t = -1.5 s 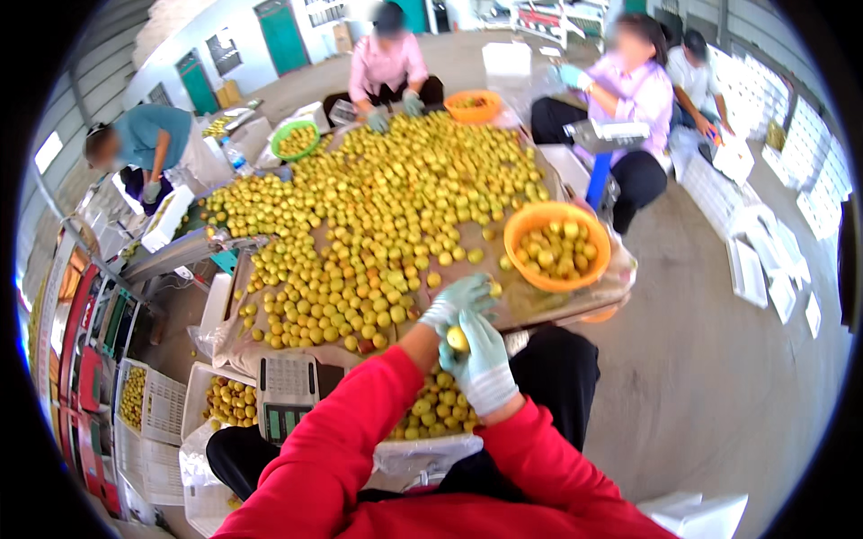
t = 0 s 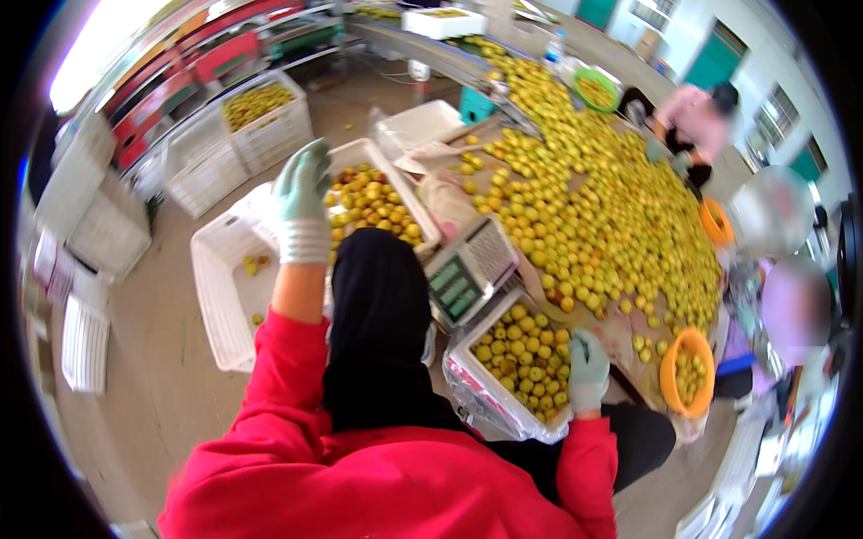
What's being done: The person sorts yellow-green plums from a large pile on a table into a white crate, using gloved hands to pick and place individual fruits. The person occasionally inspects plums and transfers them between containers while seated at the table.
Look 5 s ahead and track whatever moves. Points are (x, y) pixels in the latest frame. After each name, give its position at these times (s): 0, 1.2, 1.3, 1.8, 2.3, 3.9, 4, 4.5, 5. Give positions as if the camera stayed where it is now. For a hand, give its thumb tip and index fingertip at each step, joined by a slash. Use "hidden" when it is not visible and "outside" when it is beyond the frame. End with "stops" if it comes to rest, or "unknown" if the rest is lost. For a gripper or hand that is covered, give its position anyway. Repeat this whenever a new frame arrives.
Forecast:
left hand: (305, 158)/(317, 144) (594, 286)/(592, 256) (603, 295)/(605, 268) (613, 249)/(620, 241) (612, 275)/(620, 277) (622, 225)/(621, 223) (620, 231)/(621, 230) (616, 246)/(619, 238) (625, 223)/(617, 211)
right hand: (575, 344)/(578, 333) (608, 348)/(606, 355) (608, 348)/(605, 356) (603, 351)/(598, 362) stops

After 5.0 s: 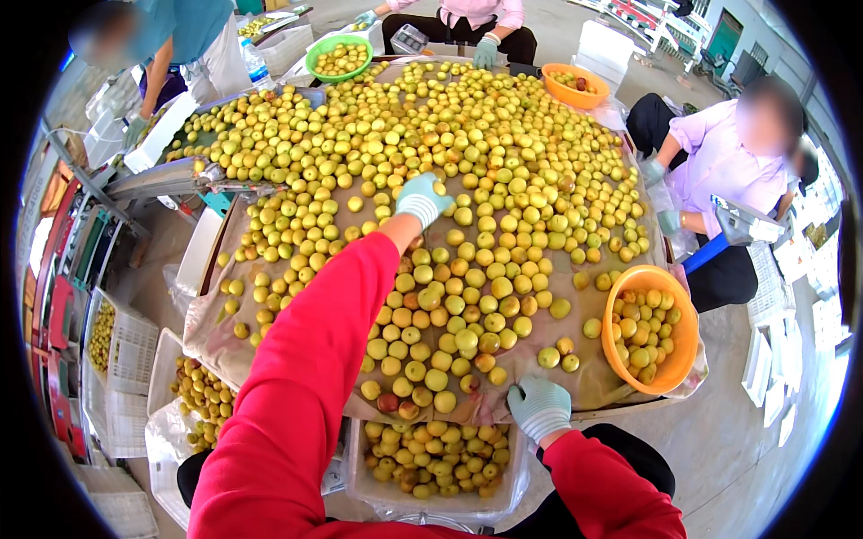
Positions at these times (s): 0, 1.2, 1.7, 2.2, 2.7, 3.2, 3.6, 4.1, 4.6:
small handful of yellow plums: (440, 187) (544, 241) hidden hidden hidden hidden hidden hidden hidden
left hand: (447, 198)/(430, 189) (546, 210)/(545, 215) (558, 241)/(539, 212) (460, 274)/(443, 235) (284, 204)/(265, 196) (398, 229)/(376, 199) (454, 274)/(445, 236) (336, 212)/(337, 201) (268, 201)/(265, 201)

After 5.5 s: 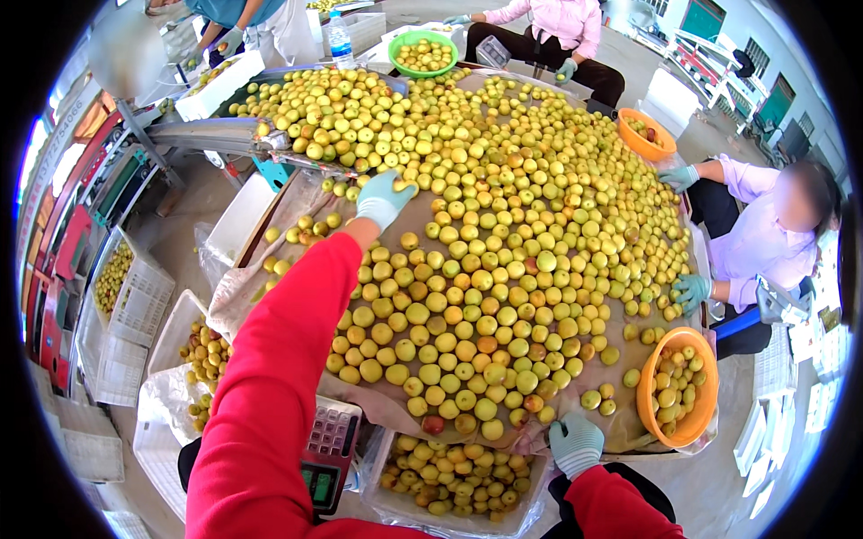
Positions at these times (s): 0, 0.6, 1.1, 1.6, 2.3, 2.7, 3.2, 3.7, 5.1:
handful of yellow-green plums: (401, 185) (482, 179) (475, 232) (609, 350) hidden hidden hidden hidden hidden
left hand: (411, 188)/(397, 182) (487, 191)/(480, 177) (489, 244)/(478, 232) (594, 319)/(626, 335) (563, 386)/(571, 361) (485, 388)/(492, 353) (513, 356)/(508, 315) (598, 380)/(595, 334) (490, 308)/(490, 298)
right hand: (555, 425)/(563, 432) (550, 432)/(558, 438) (549, 418)/(553, 422) (549, 412)/(549, 413) (547, 412)/(545, 414) (546, 412)/(546, 413) (547, 414)/(548, 413) (553, 413)/(556, 413) (554, 415)/(559, 418)

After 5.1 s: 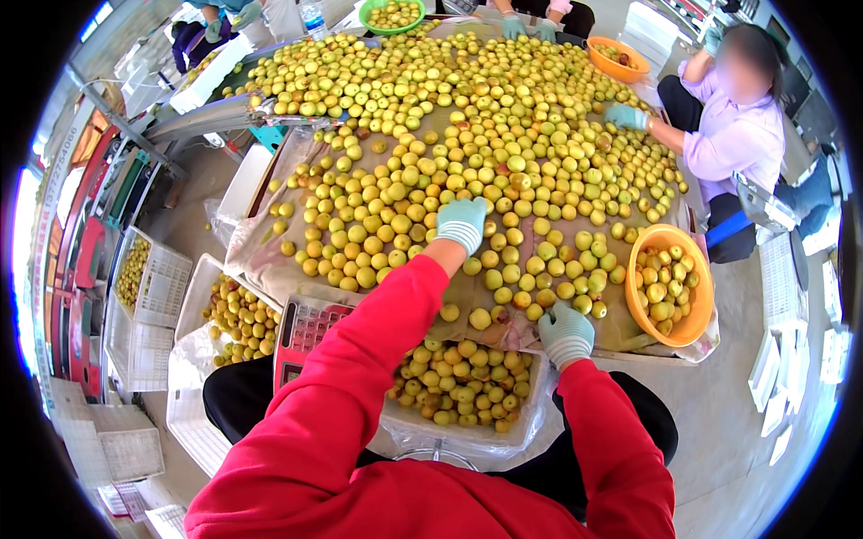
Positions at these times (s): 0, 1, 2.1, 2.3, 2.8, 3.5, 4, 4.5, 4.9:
handful of yellow-green plums: hidden hidden (398, 157) (417, 142) (420, 141) (425, 139) (484, 199) hidden hidden
left hand: (475, 217)/(475, 209) (364, 211)/(364, 204) (401, 164)/(396, 157) (418, 146)/(414, 140) (432, 177)/(433, 171) (418, 147)/(424, 138) (480, 158)/(517, 184) (629, 249)/(628, 238) (489, 322)/(501, 281)

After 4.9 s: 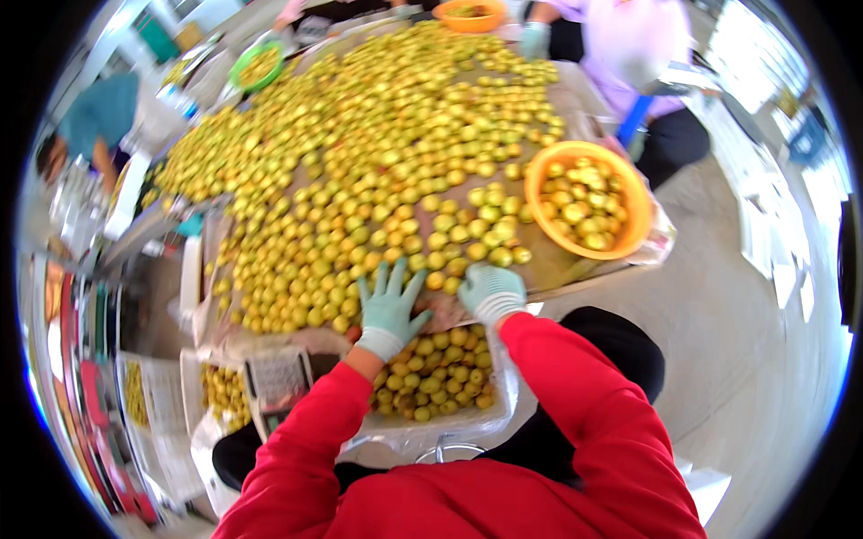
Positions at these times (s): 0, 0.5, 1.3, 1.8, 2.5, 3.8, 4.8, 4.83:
left hand: (425, 311)/(418, 269) (341, 253)/(328, 223) (329, 270)/(297, 257) (376, 301)/(357, 266) (390, 357)/(374, 339) (371, 379)/(360, 370) (369, 380)/(362, 358) (366, 380)/(358, 358)
right hand: (466, 283)/(476, 284) (477, 281)/(488, 282) (476, 281)/(487, 281) (474, 279)/(484, 280) (472, 274)/(481, 275) (493, 339)/(502, 322) (507, 336)/(514, 322) (504, 334)/(511, 321)

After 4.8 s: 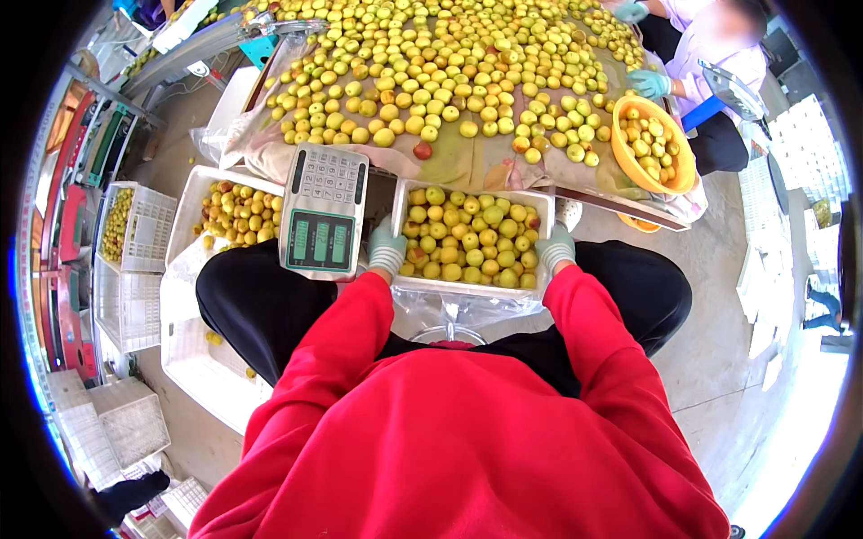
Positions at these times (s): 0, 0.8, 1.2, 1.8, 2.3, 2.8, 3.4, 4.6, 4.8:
left hand: (400, 232)/(399, 208) (451, 261)/(450, 247) (402, 166)/(404, 146) (316, 114)/(313, 100) (328, 113)/(326, 98) (320, 121)/(321, 106) (341, 131)/(340, 115) (380, 211)/(400, 179) (373, 208)/(396, 185)
right hand: (543, 236)/(550, 228) (495, 256)/(492, 233) (530, 151)/(529, 149) (635, 139)/(639, 137) (449, 128)/(445, 126) (558, 122)/(560, 125) (667, 177)/(668, 177) (448, 183)/(426, 171) (448, 176)/(426, 165)

